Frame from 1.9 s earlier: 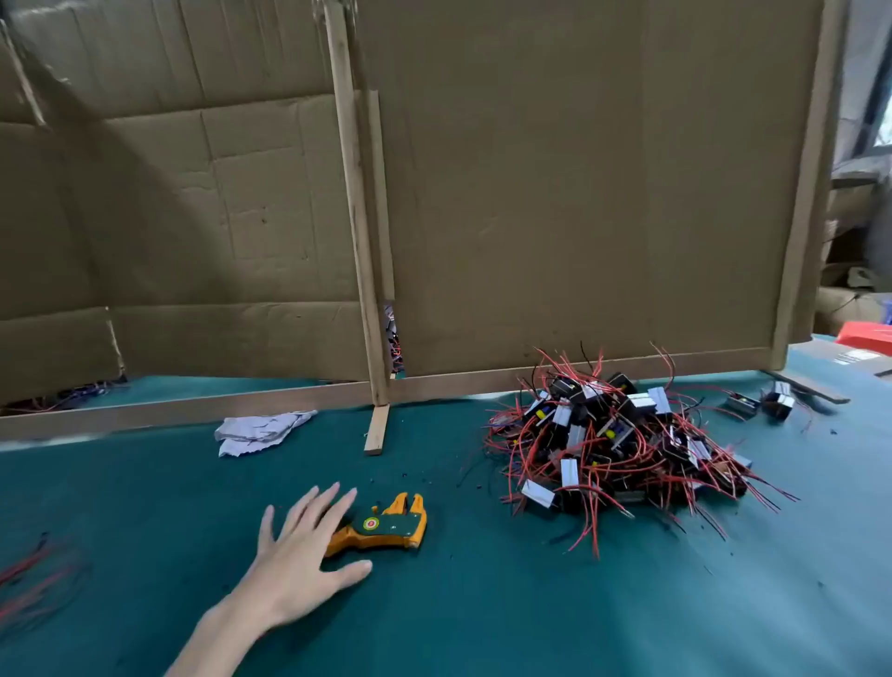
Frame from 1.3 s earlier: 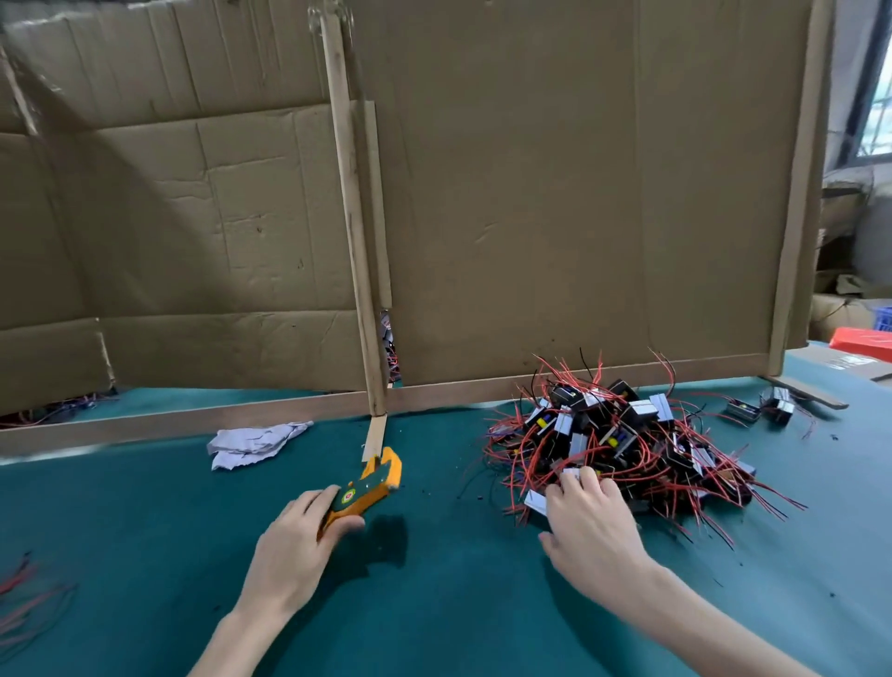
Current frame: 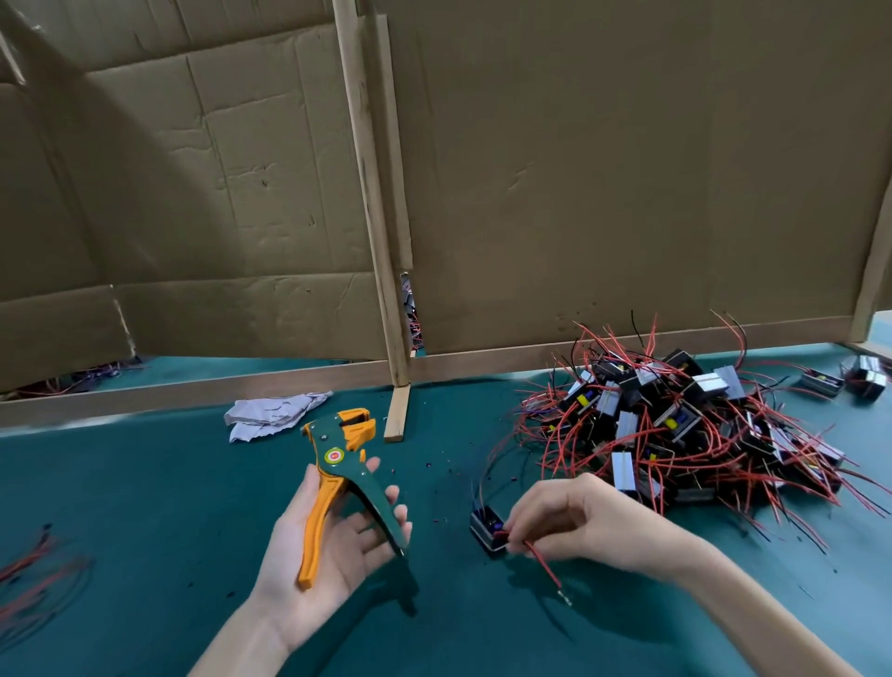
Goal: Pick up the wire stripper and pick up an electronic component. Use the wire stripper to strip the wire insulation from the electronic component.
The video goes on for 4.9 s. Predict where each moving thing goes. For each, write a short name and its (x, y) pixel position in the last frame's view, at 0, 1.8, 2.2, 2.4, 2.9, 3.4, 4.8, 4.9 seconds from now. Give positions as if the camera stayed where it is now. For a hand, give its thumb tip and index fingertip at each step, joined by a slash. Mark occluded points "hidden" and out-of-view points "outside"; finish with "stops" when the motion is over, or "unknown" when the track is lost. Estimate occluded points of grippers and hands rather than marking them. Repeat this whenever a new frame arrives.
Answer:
orange and green wire stripper: (343, 475) hidden (437, 532) (445, 529) (439, 533) (451, 545) (393, 510) (386, 509)
black component with wires: (489, 530) (552, 576) (556, 577) (553, 567) (545, 550) (545, 552) (457, 467) (438, 471)
right hand: (533, 555)/(516, 544) (540, 484)/(582, 503) (537, 483)/(578, 504) (526, 465)/(556, 502) (532, 467)/(542, 497) (530, 473)/(545, 505) (479, 406)/(476, 427) (424, 402)/(417, 418)

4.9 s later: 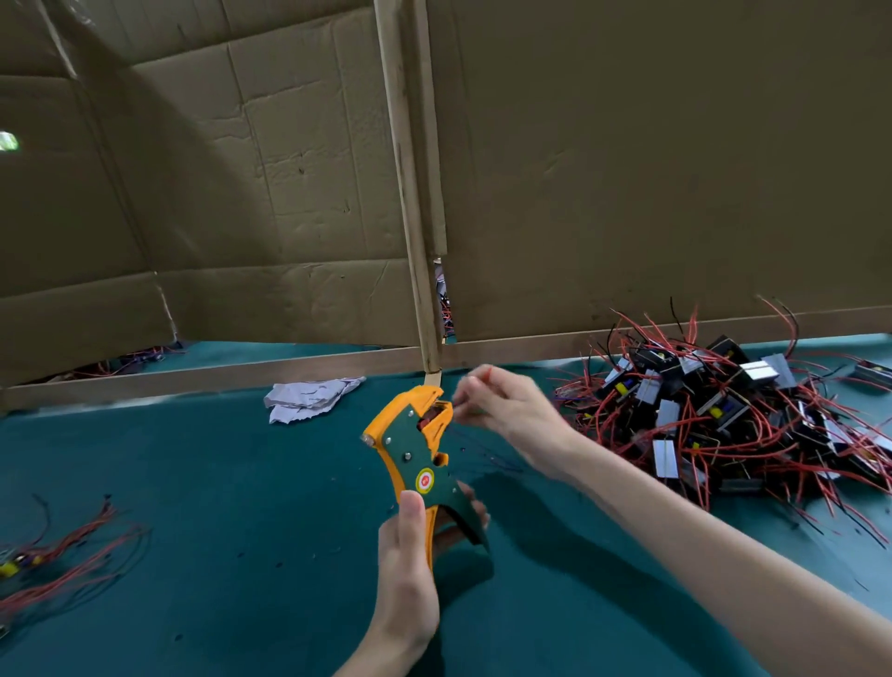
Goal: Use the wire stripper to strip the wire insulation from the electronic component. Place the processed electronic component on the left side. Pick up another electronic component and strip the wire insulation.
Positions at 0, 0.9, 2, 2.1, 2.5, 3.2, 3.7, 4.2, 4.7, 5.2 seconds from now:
orange and green wire stripper: (429, 489) (418, 451) (383, 453) (385, 453) (387, 453) (435, 481) (452, 493) (467, 507) (468, 512) (462, 499)
black component with wires: (479, 453) (314, 486) stops
black component with wires: hidden hidden (573, 427) (541, 495) (547, 547) (574, 495) (569, 522) (596, 534) (601, 538) (594, 511)
left hand: (414, 485)/(455, 485) (402, 444)/(457, 479) (361, 440)/(433, 473) (364, 442)/(434, 474) (365, 441)/(436, 475) (414, 459)/(481, 515) (435, 476)/(500, 538) (451, 481)/(515, 550) (454, 493)/(507, 576) (440, 484)/(521, 557)
right hand: (464, 387)/(458, 402) (621, 413)/(602, 400) (560, 413)/(564, 421) (527, 478)/(534, 483) (601, 478)/(586, 498) (545, 438)/(531, 455) (540, 446)/(526, 469) (553, 448)/(562, 496) (551, 451)/(542, 477) (555, 419)/(563, 440)

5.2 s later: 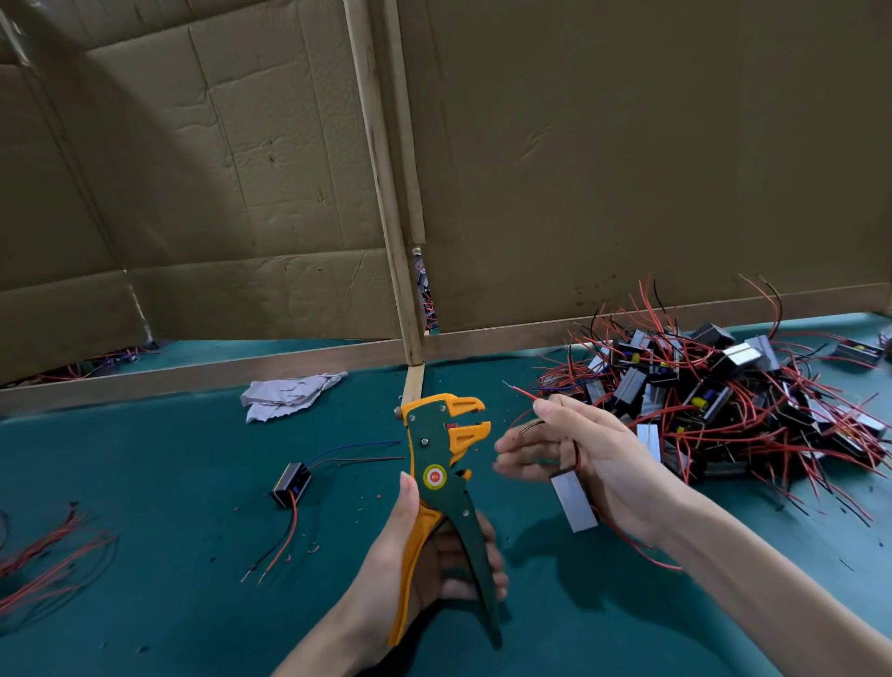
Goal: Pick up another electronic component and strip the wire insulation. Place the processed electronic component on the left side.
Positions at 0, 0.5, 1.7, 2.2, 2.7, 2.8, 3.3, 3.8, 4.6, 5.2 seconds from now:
orange and green wire stripper: (439, 493) (449, 504) (430, 498) (425, 487) (419, 477) (416, 474) (415, 476) (382, 464) (365, 458) (385, 464)
black component with wires: (574, 500) (563, 502) (305, 434) (309, 490) (269, 491) stops
black component with wires: hidden hidden hidden hidden hidden hidden (601, 343) (522, 465) (512, 540) (532, 532)
left hand: (415, 478)/(501, 551) (445, 500)/(509, 553) (424, 472)/(480, 501) unknown
right hand: (533, 406)/(543, 428) (532, 405)/(554, 429) (297, 354)/(298, 367) (274, 441)/(325, 440) (470, 350)/(420, 355) (563, 365)/(536, 382) (595, 305)/(594, 301) (501, 453)/(492, 462) (463, 510)/(462, 518) (525, 471)/(512, 477)

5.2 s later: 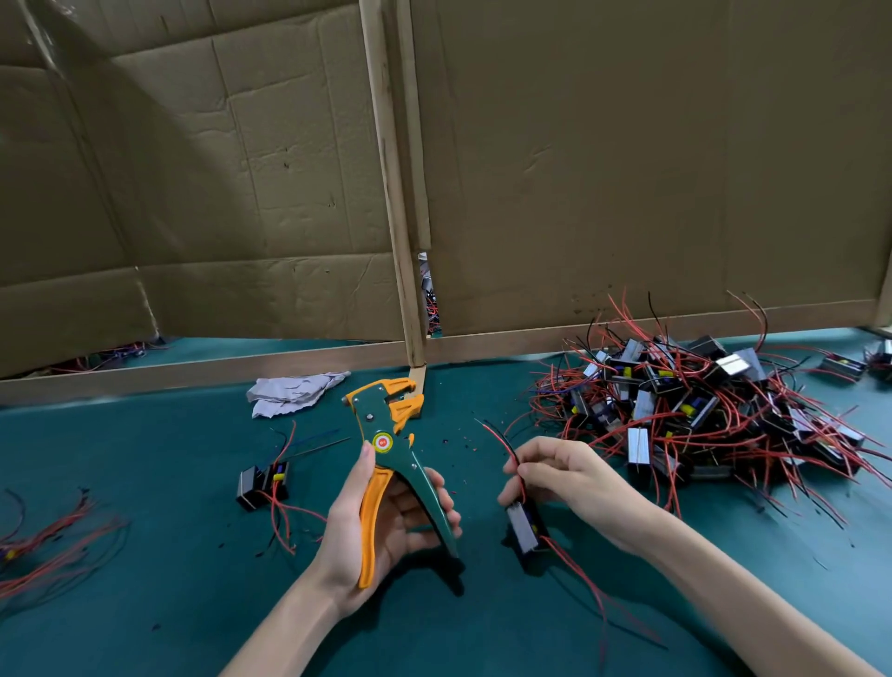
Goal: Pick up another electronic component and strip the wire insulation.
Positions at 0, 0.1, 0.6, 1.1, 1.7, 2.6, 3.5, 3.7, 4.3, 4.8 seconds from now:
orange and green wire stripper: (389, 458) (395, 461) (418, 473) (452, 498) (448, 498) (465, 510) (411, 492) (409, 493) (394, 460) (403, 453)
black component with wires: (525, 526) (531, 530) (564, 535) (578, 534) (576, 535) (577, 535) (553, 501) (424, 469) (305, 473) (305, 473)
left hand: (377, 442)/(446, 485) (384, 445)/(451, 492) (407, 460)/(469, 516) (445, 475)/(502, 548) (435, 479)/(472, 568) (462, 492)/(517, 560) (415, 463)/(463, 500) (417, 464)/(461, 496) (393, 458)/(444, 454) (392, 452)/(441, 438)
right hand: (521, 468)/(508, 474) (523, 468)/(506, 465) (524, 454)/(508, 464) (534, 430)/(544, 455) (531, 435)/(548, 460) (530, 442)/(550, 456) (530, 406)/(534, 433) (403, 372)/(408, 390) (387, 404)/(390, 356) (618, 449)/(600, 424)

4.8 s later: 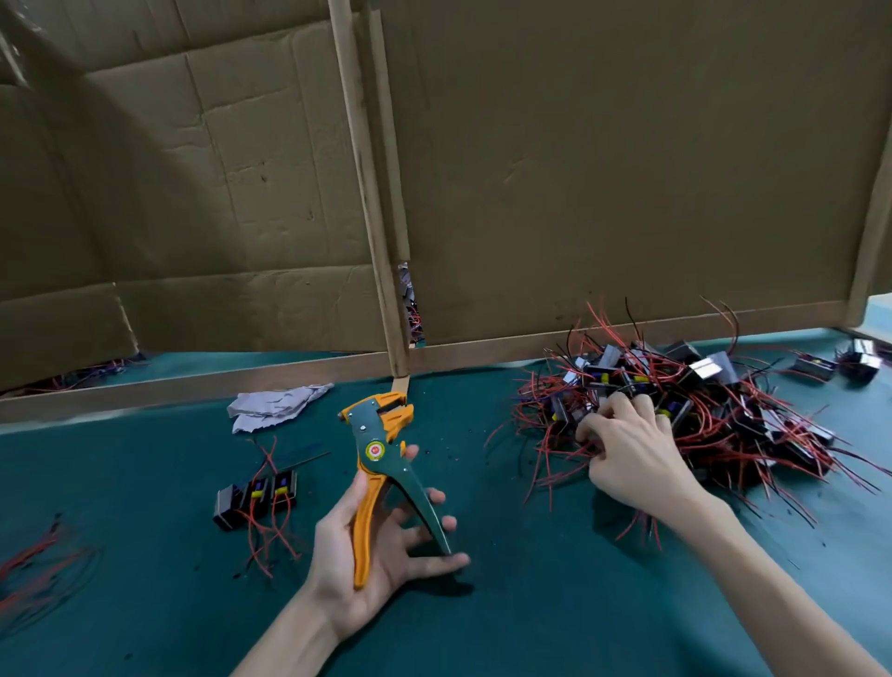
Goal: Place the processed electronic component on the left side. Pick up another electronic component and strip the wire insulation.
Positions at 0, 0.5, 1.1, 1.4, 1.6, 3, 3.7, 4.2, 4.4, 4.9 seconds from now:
orange and green wire stripper: (382, 466) (372, 469) (363, 465) (361, 465) (357, 464) (373, 468) (391, 474) (388, 476) (411, 491) (430, 511)
black component with wires: hidden (588, 419) (500, 523) (502, 522) (492, 512) (466, 562) (484, 583) (527, 528) stops
left hand: (370, 466)/(420, 450) (363, 466)/(417, 449) (351, 463)/(402, 443) (350, 462)/(400, 444) (348, 465)/(399, 444) (362, 465)/(416, 451) (378, 472)/(437, 457) (359, 462)/(434, 466) (384, 480)/(467, 499) (405, 492)/(484, 557)
right hand: (596, 455)/(579, 430) (593, 408)/(587, 381) (524, 496)/(483, 476) (562, 461)/(551, 484) (500, 490)/(495, 481) (455, 541)/(438, 531) (451, 523)/(448, 521) (513, 456)/(529, 474) (508, 449)/(528, 481) (508, 442)/(533, 478)

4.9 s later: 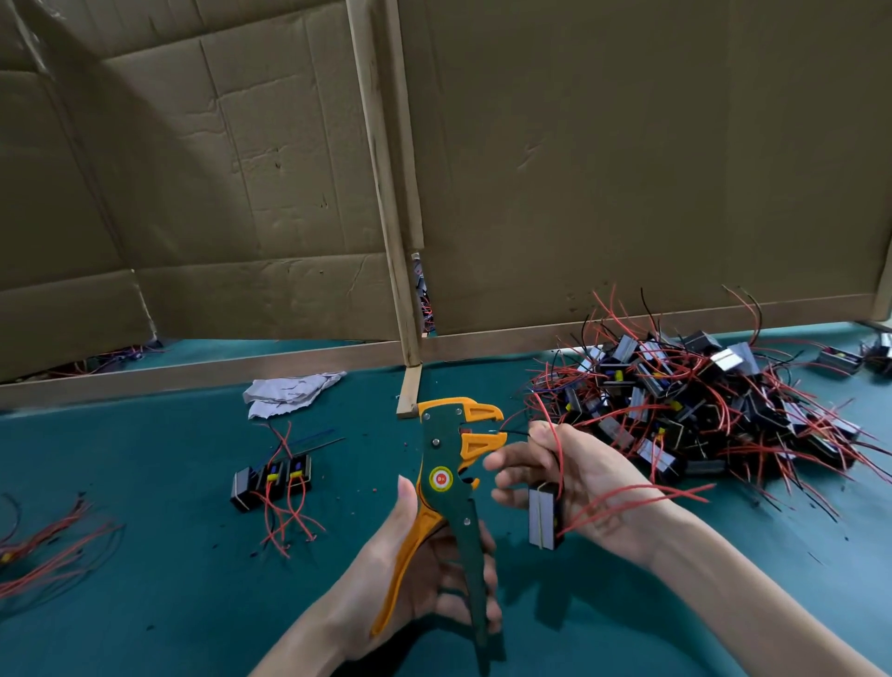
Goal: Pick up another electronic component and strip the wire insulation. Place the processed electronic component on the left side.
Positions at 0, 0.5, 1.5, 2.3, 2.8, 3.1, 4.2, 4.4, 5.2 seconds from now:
orange and green wire stripper: (445, 496) (441, 503) (428, 485) (451, 505) (449, 512) (450, 495) (422, 475) (420, 474) (396, 466)
black component with wires: (545, 516) (545, 519) (552, 491) (546, 511) (543, 519) (546, 516) (307, 439) stops
left hand: (420, 475)/(498, 542) (422, 483)/(480, 562) (406, 470)/(487, 534) (440, 480)/(513, 550) (426, 489)/(493, 587) (429, 480)/(498, 556) (410, 456)/(479, 505) (409, 456)/(478, 503) (387, 450)/(456, 488)
right hand: (523, 429)/(549, 464) (518, 431)/(549, 468) (547, 409)/(550, 460) (532, 439)/(571, 465) (526, 446)/(530, 464) (524, 430)/(554, 470) (530, 399)/(514, 392) (616, 422)/(618, 407) (528, 412)/(514, 410)

